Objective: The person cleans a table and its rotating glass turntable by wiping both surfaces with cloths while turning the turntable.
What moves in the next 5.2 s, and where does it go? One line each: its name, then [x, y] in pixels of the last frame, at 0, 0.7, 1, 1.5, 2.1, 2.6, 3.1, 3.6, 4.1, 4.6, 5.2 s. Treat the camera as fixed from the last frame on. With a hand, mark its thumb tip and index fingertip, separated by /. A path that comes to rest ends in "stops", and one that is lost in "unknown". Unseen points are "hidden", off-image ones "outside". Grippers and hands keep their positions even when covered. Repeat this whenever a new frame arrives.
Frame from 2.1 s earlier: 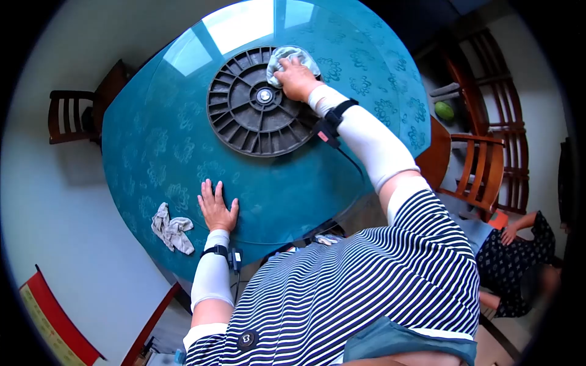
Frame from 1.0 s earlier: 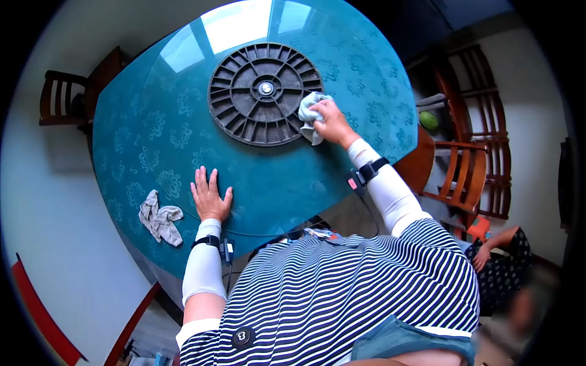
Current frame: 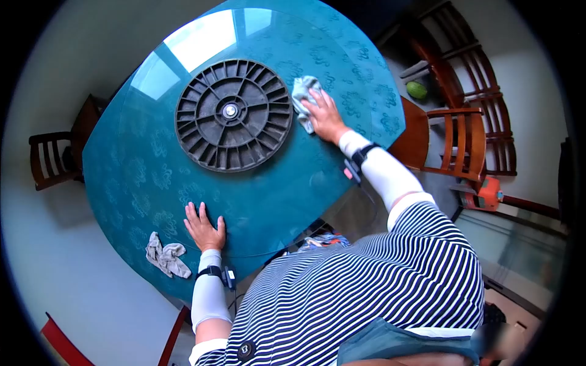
light blue-green cloth: [305, 101] [270, 26] [320, 33] [364, 111] [291, 226] [231, 257] [328, 179] [341, 113] [266, 182] [235, 276] [291, 238]
left hand: [219, 219]/[202, 203] [220, 221]/[202, 204] [220, 220]/[202, 203] [219, 218]/[202, 203] [210, 238]/[194, 223] [195, 280]/[176, 269] [199, 281]/[176, 268] unknown
right hand: [309, 115]/[303, 102] [265, 35]/[265, 24] [316, 39]/[318, 30] [356, 119]/[362, 107] [281, 241]/[282, 227] [236, 269]/[228, 261] [317, 189]/[323, 173] [327, 120]/[333, 106] [253, 197]/[254, 178] [248, 289]/[236, 281] [282, 246]/[283, 235]

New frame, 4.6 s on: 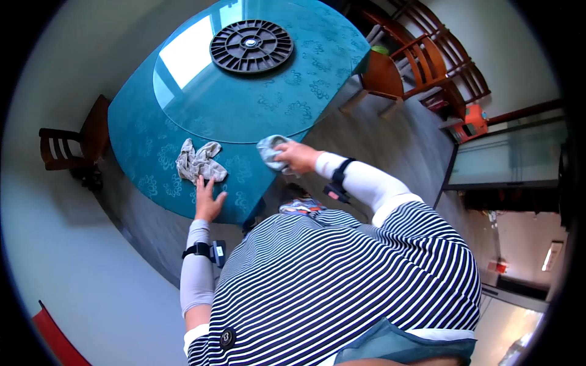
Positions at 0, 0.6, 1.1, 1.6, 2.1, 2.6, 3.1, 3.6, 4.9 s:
light blue-green cloth: [274, 152] [315, 111] [367, 73] [327, 67] [219, 99] [178, 75] [160, 78] [203, 130] [211, 18]
left hand: [225, 195]/[212, 175] [230, 150]/[209, 132] [236, 159]/[209, 136] [237, 157]/[209, 136] [215, 161]/[192, 145] [213, 165]/[191, 157] unknown
right hand: [288, 166]/[275, 161] [310, 122]/[307, 111] [368, 72]/[372, 69] [323, 73]/[326, 64] [225, 109]/[215, 99] [178, 82]/[172, 72] [165, 85]/[158, 76] [219, 134]/[202, 135] [208, 21]/[210, 15]

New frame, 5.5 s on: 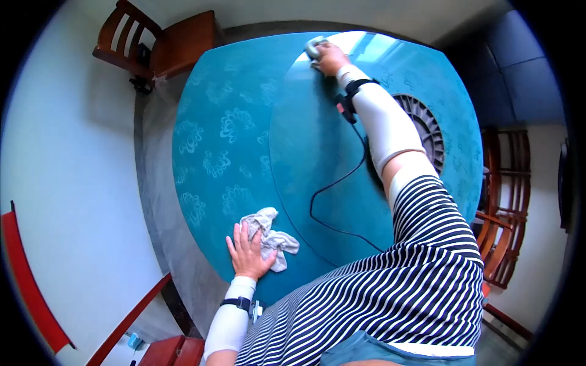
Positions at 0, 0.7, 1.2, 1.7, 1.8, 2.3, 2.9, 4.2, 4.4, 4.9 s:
light blue-green cloth: [316, 50] [305, 240] [357, 290] [299, 267] [289, 253] [274, 219] [274, 213] [321, 301] [300, 291] [280, 268]
beige-grey rag: [268, 238] [270, 241] [244, 271] [237, 243] stops
left hand: [274, 252]/[259, 229] [266, 251]/[265, 237] [233, 279]/[232, 270] [259, 266]/[231, 250] stops
right hand: [314, 64]/[315, 46] [313, 253]/[300, 241] [359, 293]/[361, 283] [304, 281]/[294, 271] [295, 267]/[285, 256] [280, 234]/[271, 222] [278, 223]/[267, 213] [338, 300]/[329, 290] [326, 290]/[314, 283] [283, 279]/[282, 265]

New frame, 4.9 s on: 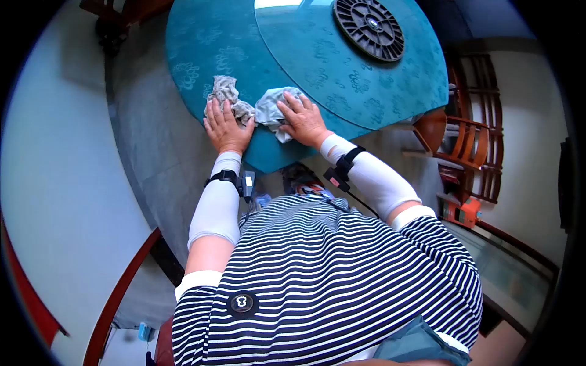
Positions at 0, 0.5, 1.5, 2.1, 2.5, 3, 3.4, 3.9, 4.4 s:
light blue-green cloth: [277, 111] [258, 76] [256, 72] [294, 121] [290, 113] [285, 127] [281, 132] [292, 130] [318, 139]
right hand: [283, 125]/[280, 104] [266, 78]/[261, 70] [268, 73]/[267, 66] [305, 126]/[299, 115] [298, 117]/[293, 109] [299, 129]/[293, 124] [296, 135]/[291, 129] [305, 131]/[297, 123] [331, 145]/[325, 138]

